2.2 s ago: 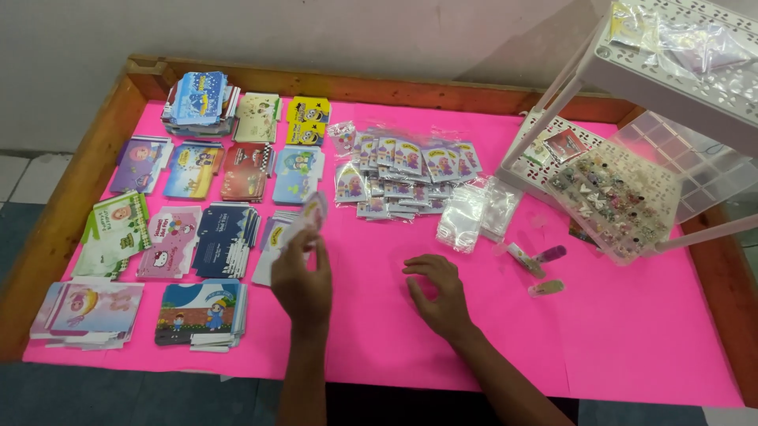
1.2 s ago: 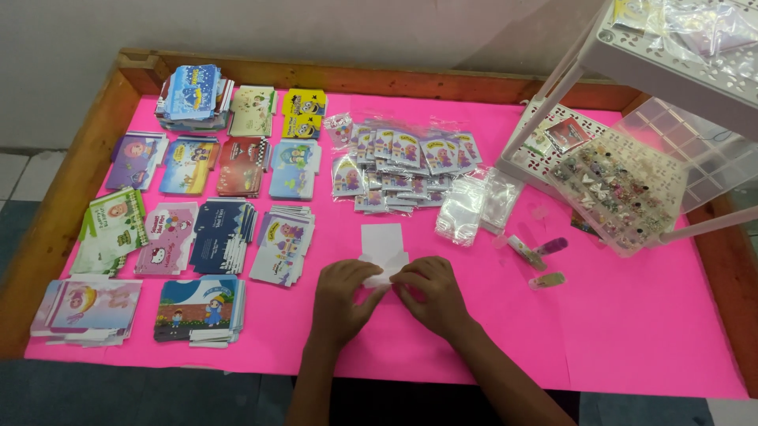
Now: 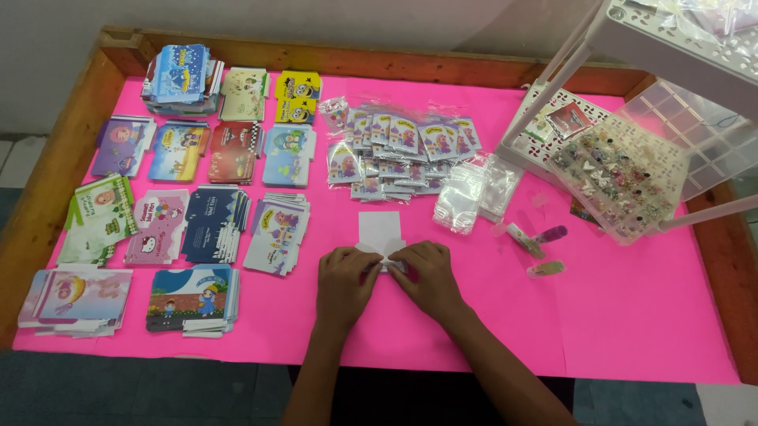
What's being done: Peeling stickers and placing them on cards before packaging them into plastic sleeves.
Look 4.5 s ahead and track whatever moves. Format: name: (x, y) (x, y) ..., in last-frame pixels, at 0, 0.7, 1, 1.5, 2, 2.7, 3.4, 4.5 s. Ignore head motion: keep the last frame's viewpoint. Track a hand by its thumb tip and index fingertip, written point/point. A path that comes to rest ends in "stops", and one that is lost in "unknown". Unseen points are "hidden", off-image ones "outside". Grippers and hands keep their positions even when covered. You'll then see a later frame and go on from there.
left hand: (377, 266)/(380, 259) (380, 268)/(379, 258) (380, 269)/(379, 257) (379, 269)/(378, 257) (370, 269)/(377, 259) (378, 273)/(384, 267) (389, 288)/(384, 272) (382, 267)/(374, 264)
right hand: (391, 268)/(392, 259) (390, 270)/(392, 259) (390, 271)/(392, 259) (390, 271)/(392, 259) (400, 273)/(393, 261) (420, 273)/(398, 256) (394, 271)/(391, 270) (392, 264)/(394, 257)

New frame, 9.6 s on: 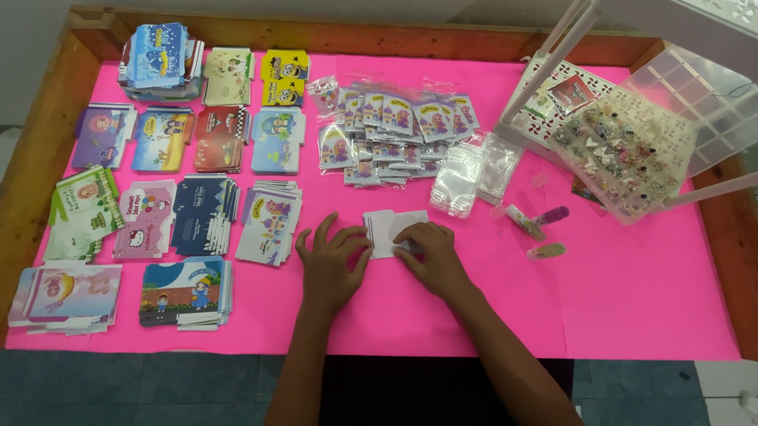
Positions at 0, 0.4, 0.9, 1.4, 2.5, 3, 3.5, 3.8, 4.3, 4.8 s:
left hand: (368, 251)/(370, 246) (368, 251)/(370, 234) (382, 257)/(366, 243) (376, 252)/(365, 244) (370, 254)/(370, 251) (373, 253)/(371, 250) (376, 249)/(370, 248) (376, 249)/(368, 247) (376, 247)/(368, 247) (381, 245)/(394, 229)
right hand: (396, 252)/(396, 243) (409, 248)/(402, 241) (414, 241)/(421, 226) (399, 248)/(396, 235) (388, 263)/(382, 248) (394, 260)/(384, 246) (391, 256)/(387, 245) (394, 259)/(390, 246) (391, 276)/(392, 240) (389, 278)/(390, 239)

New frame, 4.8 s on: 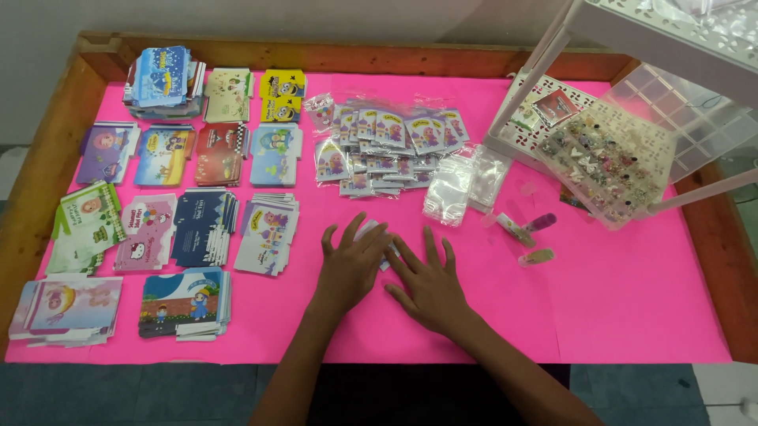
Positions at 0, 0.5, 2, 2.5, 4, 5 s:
small glue stick: (537, 257) (537, 257) (537, 257) (537, 257) (415, 246) (391, 258)
left hand: (376, 255)/(389, 238) (379, 253)/(382, 226) (370, 264)/(379, 231) (366, 249)/(365, 244) stops
right hand: (385, 286)/(385, 248) (386, 287)/(382, 252) (395, 256)/(397, 255) (462, 256)/(461, 246) (404, 256)/(412, 252) (386, 268)/(393, 257)

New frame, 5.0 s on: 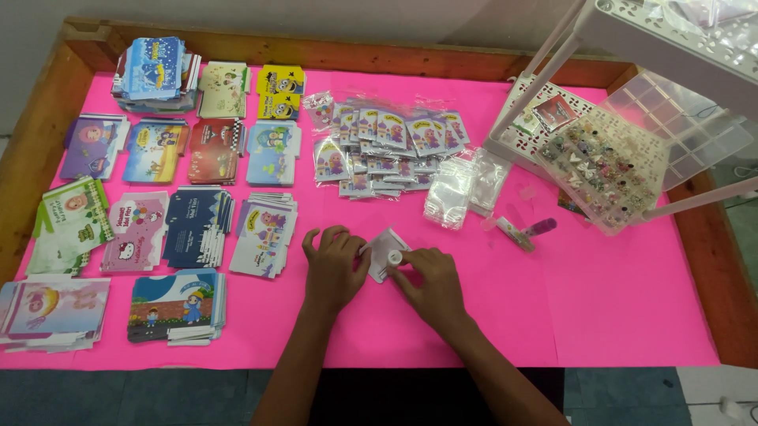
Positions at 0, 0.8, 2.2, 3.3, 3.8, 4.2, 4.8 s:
purple cartoon card envelope: (386, 254) (383, 262) (387, 262) (383, 261) (386, 271) stops
small glue stick: (393, 260) (424, 257) (526, 256) (546, 264) stops
left hand: (365, 251)/(362, 249) (367, 251)/(367, 249) (366, 253)/(370, 245) (384, 272)/(377, 247) (382, 276)/(381, 266) (385, 284)/(382, 269) (385, 283)/(378, 258)
right hand: (389, 271)/(396, 260) (413, 267)/(416, 254) (533, 266)/(524, 258) (525, 268)/(549, 260) (516, 274)/(550, 256) (456, 287)/(454, 268) (396, 279)/(389, 253)

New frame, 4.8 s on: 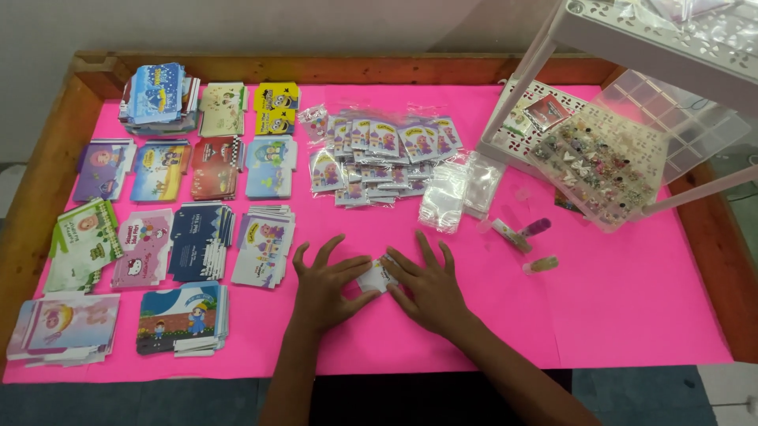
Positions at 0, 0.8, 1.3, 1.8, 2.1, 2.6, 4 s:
purple cartoon card envelope: (377, 276) (380, 276) (382, 279) (368, 246) (367, 254) (375, 259) (385, 272)
left hand: (378, 289)/(371, 265) (373, 295)/(366, 269) (370, 295)/(368, 257) (367, 257)/(363, 265) (357, 261)/(355, 273) (365, 265)/(358, 276) (424, 217)/(423, 214)
right hand: (389, 284)/(382, 259) (408, 281)/(393, 256) (400, 270)/(397, 259) (383, 260)/(383, 267) (378, 266)/(384, 237) (386, 252)/(382, 250) (389, 255)/(396, 250)

